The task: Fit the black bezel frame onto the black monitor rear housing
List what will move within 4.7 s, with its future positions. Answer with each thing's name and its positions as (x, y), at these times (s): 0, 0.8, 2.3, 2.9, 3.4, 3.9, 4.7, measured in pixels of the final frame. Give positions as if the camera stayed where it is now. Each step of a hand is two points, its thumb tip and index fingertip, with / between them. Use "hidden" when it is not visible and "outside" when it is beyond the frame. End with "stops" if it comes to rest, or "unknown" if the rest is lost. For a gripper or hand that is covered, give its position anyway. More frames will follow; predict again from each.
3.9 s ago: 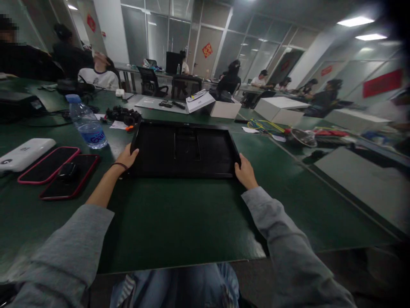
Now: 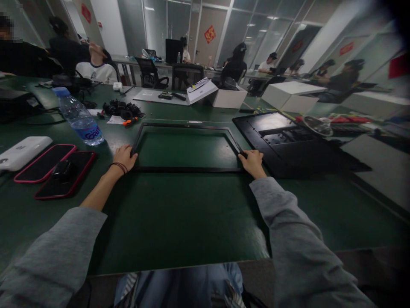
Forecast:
black monitor bezel frame: (188, 170) (192, 159) (194, 161) (202, 126) (203, 111) (200, 134) (191, 162)
black monitor rear housing: (290, 145) (290, 145) (290, 145) (274, 138) (259, 131) (192, 140) (192, 140)
left hand: (136, 154)/(135, 149) (136, 145)/(127, 133) (157, 161)/(152, 157) (153, 150)/(150, 148) (151, 145)/(146, 144) (150, 147)/(145, 144) (154, 158)/(150, 154)
right hand: (239, 154)/(240, 152) (253, 146)/(262, 136) (252, 151)/(253, 148) unknown

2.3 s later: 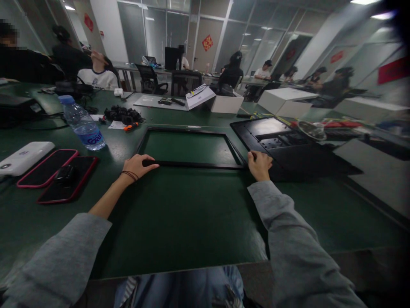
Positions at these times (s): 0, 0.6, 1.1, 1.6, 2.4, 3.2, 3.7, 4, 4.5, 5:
black monitor bezel frame: (193, 165) (201, 132) (202, 117) (199, 139) (191, 166) (193, 169) (193, 168) (192, 168) (190, 169) (188, 171)
black monitor rear housing: (286, 149) (270, 143) (255, 137) (192, 145) stops
left hand: (157, 165)/(153, 162) (154, 155)/(150, 153) (152, 150)/(147, 149) (151, 152)/(146, 149) (155, 162)/(151, 159) (141, 154)/(139, 150) (140, 151)/(138, 147) (141, 154)/(139, 149) (137, 155)/(134, 150) (137, 153)/(131, 153)

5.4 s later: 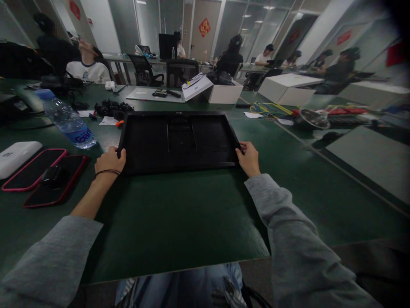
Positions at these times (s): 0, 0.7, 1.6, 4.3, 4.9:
black monitor bezel frame: (181, 168) (182, 168) (182, 168) (206, 145) (185, 170)
black monitor rear housing: (179, 143) (179, 142) (180, 142) (289, 142) (289, 142)
left hand: (125, 150)/(118, 152) (152, 157)/(146, 144) (131, 150)/(126, 140) (124, 143)/(111, 134) (127, 150)/(126, 145)
right hand: (236, 148)/(238, 144) (207, 154)/(212, 140) (237, 149)/(237, 141) (267, 136)/(294, 121) (243, 148)/(245, 142)

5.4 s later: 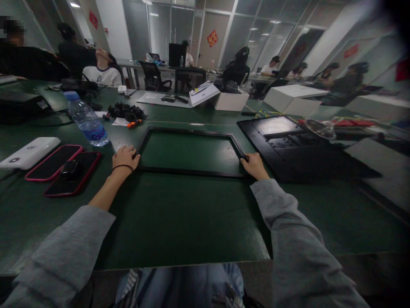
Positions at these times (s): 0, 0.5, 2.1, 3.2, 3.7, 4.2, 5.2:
black monitor bezel frame: (191, 173) (193, 165) (196, 169) (199, 140) (201, 132) (198, 161) (192, 165)
black monitor rear housing: (293, 150) (293, 150) (293, 150) (292, 148) (236, 135) (193, 142) (193, 142)
left hand: (138, 155)/(138, 152) (133, 142)/(129, 133) (159, 162)/(159, 158) (153, 150)/(149, 150) (149, 145)/(144, 145) (159, 153)/(152, 151) (146, 152)/(138, 142)
right hand: (241, 159)/(241, 158) (255, 147)/(259, 139) (245, 157)/(243, 156) (290, 171)/(323, 173) (254, 153)/(266, 143) (268, 141)/(257, 143) (244, 152)/(246, 146)

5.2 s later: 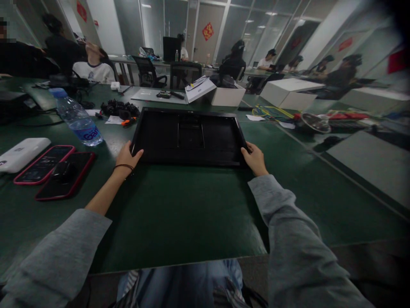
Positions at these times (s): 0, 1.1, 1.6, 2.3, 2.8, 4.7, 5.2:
black monitor bezel frame: (190, 163) (190, 164) (190, 165) (188, 166) (186, 168) (210, 153) (244, 145)
black monitor rear housing: (190, 139) (190, 139) (188, 139) (188, 140) (186, 142) (223, 137) (278, 139)
left hand: (142, 150)/(134, 141) (137, 151)/(134, 149) (157, 153)/(149, 137) (136, 150)/(129, 143) (132, 149)/(127, 143) (133, 150)/(121, 154) (129, 146)/(113, 150)
right hand: (241, 148)/(243, 142) (245, 150)/(245, 144) (225, 148)/(236, 133) (240, 151)/(246, 143) (242, 148)/(246, 140) (261, 150)/(267, 141) (298, 167)/(322, 167)

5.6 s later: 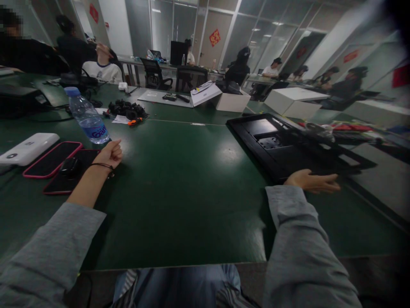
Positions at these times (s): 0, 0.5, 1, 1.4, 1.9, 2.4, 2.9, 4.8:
black monitor bezel frame: (248, 151) (248, 152) (202, 152) (186, 157) (187, 163) (189, 167) (186, 170) (200, 105)
left hand: (120, 142)/(110, 148) (118, 142)/(109, 148) (122, 136)/(117, 141) (136, 143)/(134, 139) (134, 140)/(132, 141) (137, 149)/(135, 146) (140, 153)/(137, 148) (148, 143)/(145, 143)

